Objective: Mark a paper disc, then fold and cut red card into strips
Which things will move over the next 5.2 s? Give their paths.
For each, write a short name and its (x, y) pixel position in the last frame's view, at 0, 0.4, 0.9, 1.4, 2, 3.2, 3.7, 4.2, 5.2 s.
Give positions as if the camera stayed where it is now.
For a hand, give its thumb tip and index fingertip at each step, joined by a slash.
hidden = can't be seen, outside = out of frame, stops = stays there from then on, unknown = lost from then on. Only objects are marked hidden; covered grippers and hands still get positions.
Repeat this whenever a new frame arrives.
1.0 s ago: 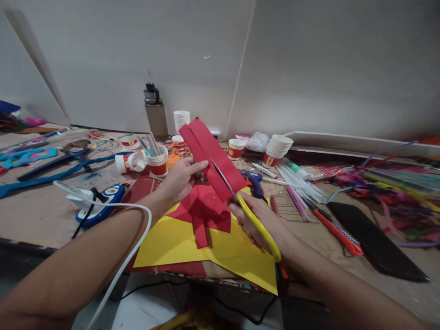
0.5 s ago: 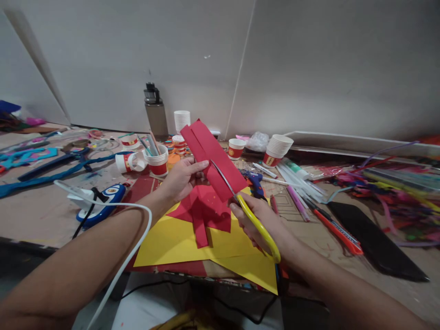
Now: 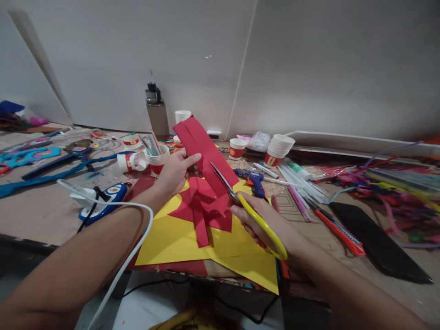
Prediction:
wide red card strip: (206, 156) (212, 162) (214, 162) (207, 156) (216, 164) (217, 170) (220, 172) (220, 172) (223, 179)
left hand: (204, 155)/(201, 157) (211, 161)/(205, 164) (209, 159)/(203, 161) (207, 157)/(204, 158) (213, 163)/(212, 163) (209, 158)/(206, 162) (212, 161)/(209, 163) (212, 162)/(208, 164) (210, 158)/(208, 163)
right hand: (230, 209)/(240, 215) (235, 206)/(240, 213) (233, 210)/(233, 208) (234, 207)/(233, 208) (237, 210)/(239, 213) (238, 214)/(240, 214) unknown

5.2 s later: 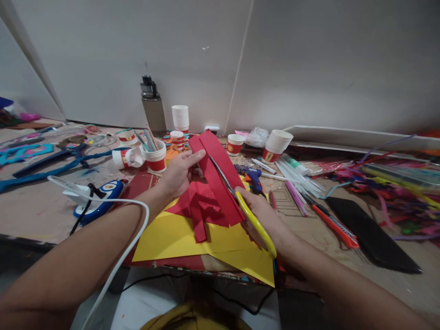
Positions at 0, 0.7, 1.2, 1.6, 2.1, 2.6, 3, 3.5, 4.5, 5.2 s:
scissors with yellow and red handles: hidden (243, 204) (242, 202) (242, 202) (242, 203) (242, 202) (241, 202) (240, 202) hidden (251, 193)
wide red card strip: (220, 174) (223, 176) (226, 179) (226, 179) (225, 181) (229, 184) (229, 186) (231, 189) (233, 191) (237, 198)
left hand: (207, 153)/(205, 158) (209, 156)/(207, 157) (213, 159)/(212, 160) (214, 160)/(213, 161) (206, 152)/(203, 155) (211, 157)/(206, 160) (208, 154)/(204, 159) (211, 157)/(206, 162) (211, 158)/(204, 163) (197, 165)/(191, 167)

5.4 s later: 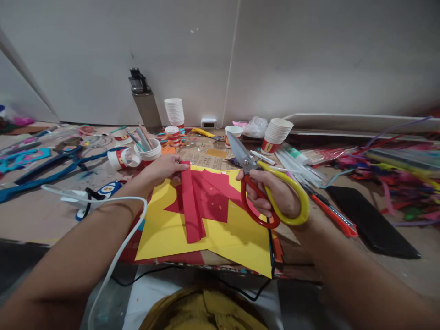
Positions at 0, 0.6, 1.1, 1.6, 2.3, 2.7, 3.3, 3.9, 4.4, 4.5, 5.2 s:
scissors with yellow and red handles: (260, 180) (247, 192) (232, 218) (236, 221) stops
wide red card strip: (232, 192) (232, 192) (232, 192) (232, 192) (224, 190) (227, 181) (183, 146) (188, 150) (206, 157) (206, 160) (211, 160)
narrow red card strip: (190, 203) (189, 207) (186, 210) (187, 215) stops
left hand: (191, 167)/(185, 167) (197, 166)/(195, 168) (196, 169)/(193, 173) (197, 169)/(195, 173) (206, 172)/(203, 176) (213, 170)/(209, 175) (188, 144)/(178, 153) (197, 151)/(193, 156) (193, 147)/(191, 136) (209, 165)/(211, 155) (211, 165)/(209, 174)
right hand: (249, 172)/(252, 192) (240, 192)/(238, 187) (236, 227)/(232, 215) (233, 198)/(236, 188) (232, 200)/(233, 189) (224, 174)/(225, 174) (211, 180)/(214, 144) (217, 173)/(214, 159) (227, 168)/(224, 165) (224, 172)/(221, 169) (228, 167)/(227, 167)

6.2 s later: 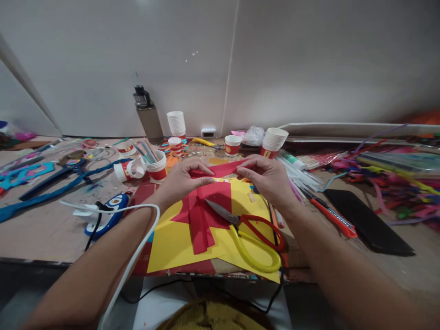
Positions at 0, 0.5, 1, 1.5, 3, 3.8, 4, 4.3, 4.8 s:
wide red card strip: (221, 170) (221, 173) (221, 172) (223, 173) (223, 175) (229, 177) (224, 177) (224, 177) (222, 167)
left hand: (215, 179)/(214, 176) (220, 188)/(215, 176) (219, 179)/(213, 181) (218, 179)/(212, 183) (213, 178)/(212, 182) (219, 183)/(218, 188) (216, 182)/(214, 187) (214, 182)/(211, 187) (209, 173)/(205, 158)
right hand: (239, 168)/(238, 171) (233, 172)/(235, 175) (232, 171)/(237, 173) (235, 170)/(247, 167) (235, 170)/(237, 163) (221, 180)/(224, 184) (229, 174)/(232, 182) (236, 168)/(239, 179) (232, 177)/(233, 183)

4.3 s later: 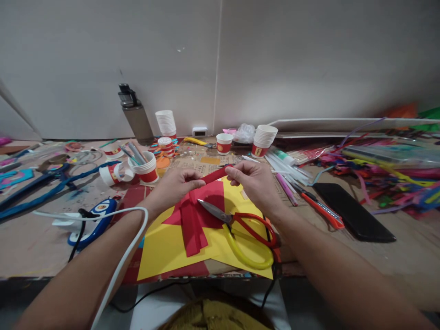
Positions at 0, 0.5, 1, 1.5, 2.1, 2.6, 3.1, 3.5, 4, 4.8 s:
wide red card strip: (214, 176) (213, 167) (196, 166) (195, 170) (193, 165) (191, 167) (192, 169) (194, 171) (196, 173) (196, 176)
left hand: (205, 182)/(202, 187) (199, 173)/(194, 158) (199, 167)/(200, 161) (191, 162)/(191, 161) (182, 158)/(185, 159) (206, 175)/(207, 173) (208, 175)/(204, 180) (198, 171)/(199, 169) (197, 169)/(201, 167) (194, 163)/(200, 168)
right hand: (226, 167)/(229, 178) (223, 176)/(224, 182) (214, 180)/(217, 191) (214, 184)/(217, 194) (213, 183)/(218, 195) (208, 185)/(206, 192) (207, 185)/(213, 200) (206, 188)/(212, 203) (209, 190)/(220, 204) (209, 192)/(222, 206)

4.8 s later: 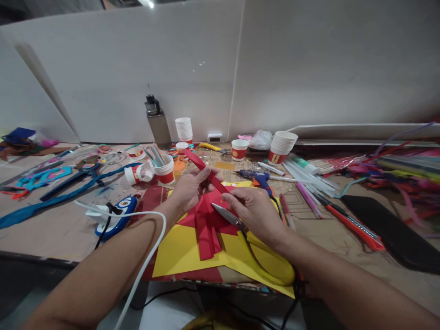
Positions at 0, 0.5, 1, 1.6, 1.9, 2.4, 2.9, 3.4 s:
wide red card strip: (213, 179) (211, 177) (210, 179) (208, 177) (210, 178) (209, 180) (213, 173) (201, 171)
left hand: (211, 166)/(217, 171) (206, 161)/(209, 166) (195, 151)/(198, 158) (192, 149)/(193, 157) (193, 149)/(193, 158) (189, 147)/(190, 159) (214, 165)/(208, 175) (191, 151)/(188, 161)
right hand: (225, 195)/(239, 211) (223, 197)/(238, 213) (223, 198)/(237, 215) (225, 195)/(227, 211) (224, 195)/(227, 211) (223, 195)/(227, 212) (224, 191)/(225, 204) (221, 196)/(223, 209)

